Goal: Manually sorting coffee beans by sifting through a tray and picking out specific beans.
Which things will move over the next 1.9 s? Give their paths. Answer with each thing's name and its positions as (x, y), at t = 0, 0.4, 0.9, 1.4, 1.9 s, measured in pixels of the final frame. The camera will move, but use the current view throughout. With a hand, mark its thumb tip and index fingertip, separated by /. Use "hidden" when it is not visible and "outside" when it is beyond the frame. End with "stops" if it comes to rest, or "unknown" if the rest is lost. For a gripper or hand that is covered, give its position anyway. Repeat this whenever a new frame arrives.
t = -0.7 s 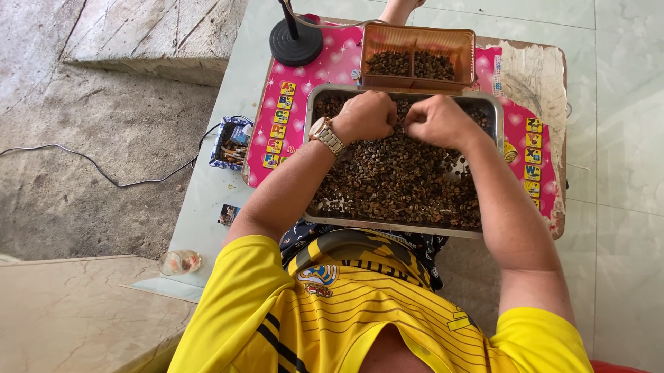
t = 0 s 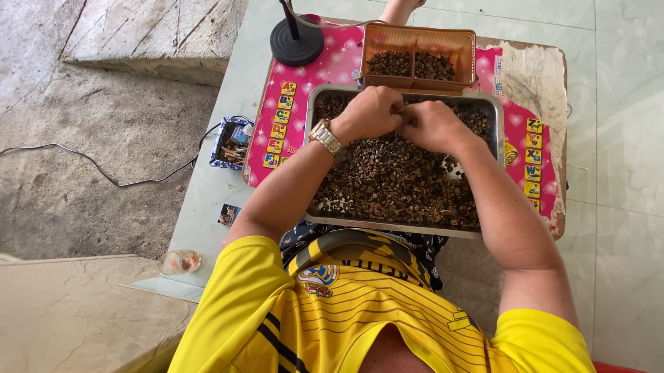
handful of coffee beans: (400, 111) (406, 112) (406, 127) (404, 129) (400, 117)
left hand: (398, 120)/(396, 119) (396, 112)/(400, 120) (391, 137)/(387, 135) (388, 136)/(386, 133) (394, 96)/(402, 101)
right hand: (404, 133)/(403, 130) (428, 107)/(418, 103) (405, 138)/(403, 135) (406, 138)/(411, 137) (425, 108)/(418, 107)

